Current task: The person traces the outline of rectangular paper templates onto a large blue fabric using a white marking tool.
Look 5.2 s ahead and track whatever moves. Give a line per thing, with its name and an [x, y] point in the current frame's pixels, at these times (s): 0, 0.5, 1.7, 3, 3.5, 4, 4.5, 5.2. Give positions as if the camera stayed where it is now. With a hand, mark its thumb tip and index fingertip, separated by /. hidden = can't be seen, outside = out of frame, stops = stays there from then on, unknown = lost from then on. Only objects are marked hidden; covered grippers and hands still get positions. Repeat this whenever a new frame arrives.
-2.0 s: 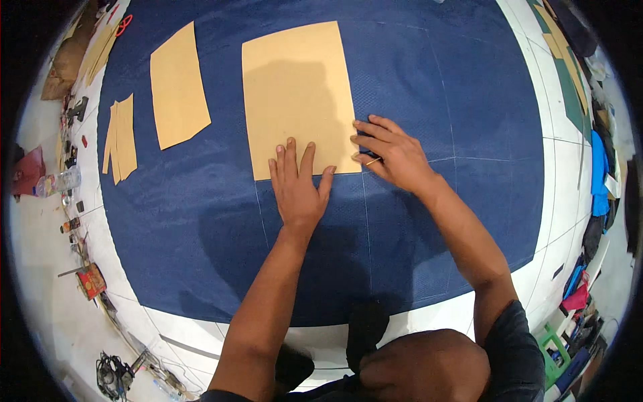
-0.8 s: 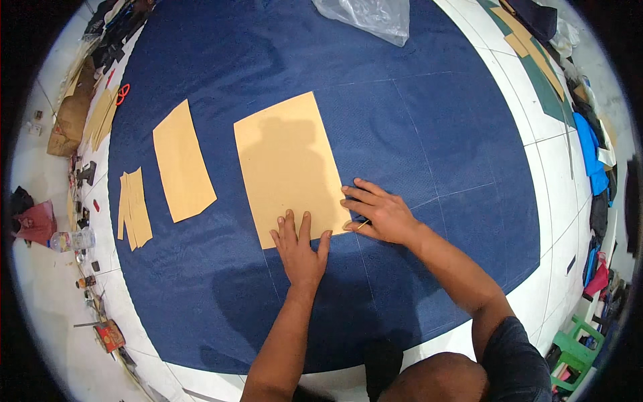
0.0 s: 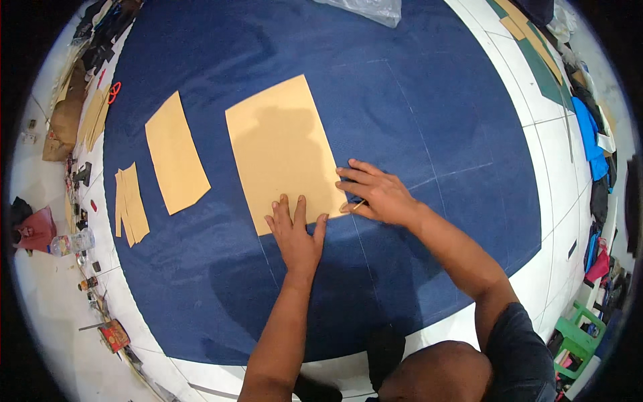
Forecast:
thin white marking pencil: [358, 205] [362, 206] [343, 159] [267, 208] [245, 153] [233, 95] [234, 87] [259, 91]
right hand: [347, 203]/[342, 180] [348, 204]/[345, 185] [331, 147]/[327, 148] [256, 216]/[259, 211] [240, 159]/[242, 154] [227, 108]/[232, 104] [229, 96]/[233, 94] [254, 87]/[256, 84]

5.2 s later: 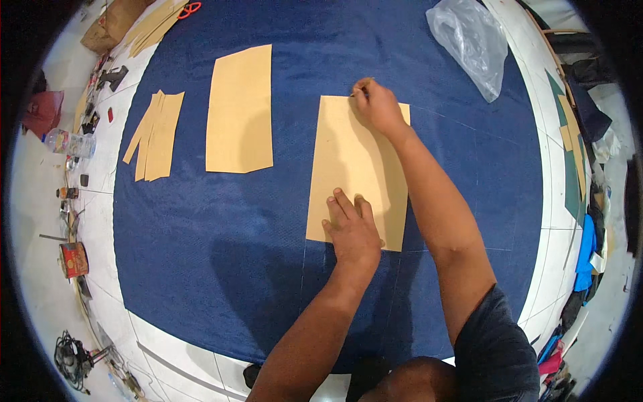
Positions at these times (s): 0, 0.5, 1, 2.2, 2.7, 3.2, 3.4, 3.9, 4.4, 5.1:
large rectangular tan paper template: [359, 172] [359, 172] [359, 172] [265, 269] [270, 265] [258, 227] [252, 240] [237, 275] stops
thin white marking pencil: [356, 92] [423, 97] [414, 98] hidden hidden hidden hidden hidden hidden hidden
left hand: [376, 236]/[354, 193] [377, 240]/[355, 194] [376, 239]/[353, 194] [254, 284]/[241, 261] [221, 279]/[226, 251] [238, 244]/[229, 219] [240, 276]/[229, 251] [242, 303]/[239, 270] [209, 274]/[210, 258] [142, 257]/[135, 255]
right hand: [355, 87]/[355, 84] [415, 93]/[414, 94] [410, 93]/[411, 92] [426, 248]/[420, 236] [376, 265]/[376, 238] [473, 350]/[478, 338] [442, 325]/[447, 310] [382, 341]/[382, 330] [402, 322]/[403, 314] [441, 287]/[443, 280]

